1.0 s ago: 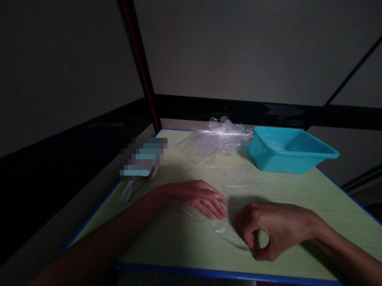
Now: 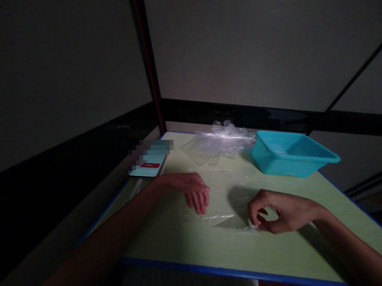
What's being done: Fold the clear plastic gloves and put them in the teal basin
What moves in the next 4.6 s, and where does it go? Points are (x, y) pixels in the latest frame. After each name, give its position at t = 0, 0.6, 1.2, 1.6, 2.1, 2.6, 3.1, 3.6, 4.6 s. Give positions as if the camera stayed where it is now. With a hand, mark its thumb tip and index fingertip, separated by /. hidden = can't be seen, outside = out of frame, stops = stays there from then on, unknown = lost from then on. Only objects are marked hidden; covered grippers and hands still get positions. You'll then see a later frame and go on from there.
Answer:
left hand: (215, 190)/(208, 209) (217, 193)/(210, 206) (212, 199)/(205, 203) (210, 199)/(204, 202) (206, 219)/(200, 204) (191, 223)/(191, 205) (194, 216)/(190, 204) (194, 216)/(191, 211) (191, 220)/(185, 216)
right hand: (266, 229)/(260, 234) (246, 201)/(241, 195) (243, 189)/(238, 181) (236, 206)/(231, 206) (230, 225)/(219, 222) (231, 224)/(221, 222) (234, 214)/(227, 214) (235, 214)/(227, 213) (235, 205)/(238, 209)

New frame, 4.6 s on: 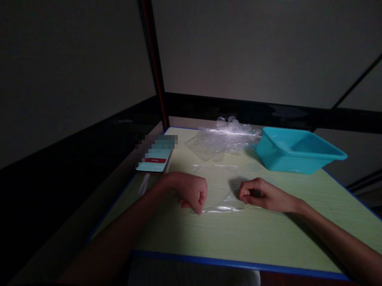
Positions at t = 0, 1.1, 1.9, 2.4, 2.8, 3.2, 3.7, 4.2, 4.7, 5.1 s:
left hand: (198, 214)/(193, 210) (238, 203)/(238, 212) (216, 204)/(201, 223) (216, 203)/(203, 224) (234, 205)/(243, 219) (233, 209)/(241, 223) (233, 207)/(241, 222) (234, 207)/(241, 222) (237, 193)/(247, 201) (242, 177)/(248, 178)
right hand: (242, 200)/(245, 204) (245, 214)/(245, 213) (246, 213)/(247, 212) (249, 190)/(250, 191) (242, 185)/(236, 183) (239, 182)/(232, 178) (243, 172)/(238, 171) (250, 163)/(241, 164) (246, 161)/(236, 164) (247, 159)/(237, 164)

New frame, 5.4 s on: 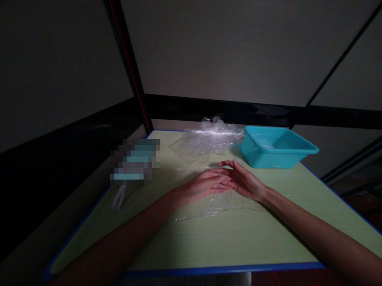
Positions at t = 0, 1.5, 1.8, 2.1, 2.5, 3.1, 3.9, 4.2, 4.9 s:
left hand: (226, 179)/(232, 178) (230, 190)/(236, 192) (227, 192)/(235, 197) (225, 196)/(234, 202) (223, 200)/(234, 209) (213, 207)/(223, 222) (196, 210)/(201, 233) (194, 215)/(192, 239) (201, 212)/(193, 233)
right hand: (230, 160)/(221, 165) (226, 164)/(217, 169) (226, 165)/(217, 170) (226, 165)/(217, 170) (225, 166)/(216, 170) (225, 167)/(217, 172) (226, 167)/(216, 172) (226, 167)/(217, 172) (246, 148)/(238, 153)

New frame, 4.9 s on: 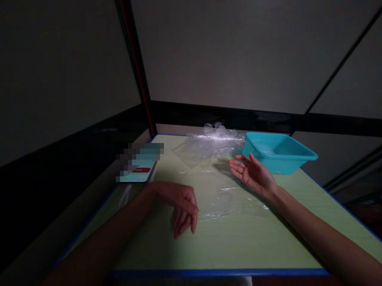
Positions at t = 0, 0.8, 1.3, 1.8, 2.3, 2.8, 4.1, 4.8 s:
clear plastic glove: (220, 196) (222, 196) (222, 196) (222, 196) (221, 196) (222, 198) (226, 205) (227, 209)
left hand: (202, 213)/(194, 234) (220, 204)/(229, 188) (219, 204)/(229, 189) (220, 203)/(230, 187) (210, 194)/(219, 191) (212, 198)/(219, 195) (234, 240)/(241, 228) (252, 285)/(262, 234)
right hand: (246, 153)/(238, 157) (241, 162)/(235, 165) (241, 163)/(235, 166) (240, 164)/(235, 168) (238, 169)/(232, 171) (237, 170)/(230, 172) (228, 180)/(219, 175) (222, 192)/(207, 186)

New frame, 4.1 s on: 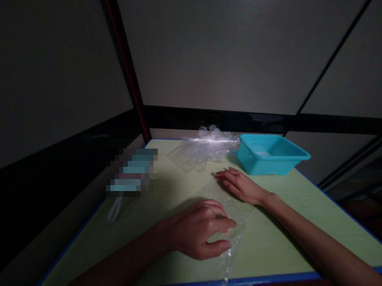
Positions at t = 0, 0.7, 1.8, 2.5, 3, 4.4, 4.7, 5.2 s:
clear plastic glove: (222, 211) (224, 215) (218, 218) stops
left hand: (231, 249)/(238, 235) outside/(260, 241) (198, 185)/(205, 173) (188, 175)/(188, 164) (195, 178)/(200, 165) (191, 176)/(198, 168) (192, 177)/(200, 174) (189, 176)/(196, 170)
right hand: (224, 184)/(215, 179) (218, 197)/(203, 191) (232, 184)/(219, 176) (240, 179)/(231, 177) (240, 180)/(228, 175) (235, 181)/(225, 174) stops

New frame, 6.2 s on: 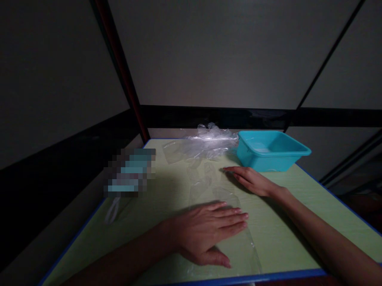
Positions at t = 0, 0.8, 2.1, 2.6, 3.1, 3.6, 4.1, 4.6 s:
left hand: (233, 267)/(251, 227) outside/(256, 235) (198, 189)/(205, 172) (205, 182)/(210, 169) (202, 177)/(209, 166) (201, 170)/(225, 193) (203, 173)/(224, 194) (183, 160)/(206, 167)
right hand: (234, 176)/(223, 170) (226, 195)/(214, 176) (219, 191)/(211, 171) (218, 192)/(209, 171) (222, 193)/(209, 175) (236, 167)/(209, 169) (229, 172)/(206, 177) (245, 156)/(220, 154)

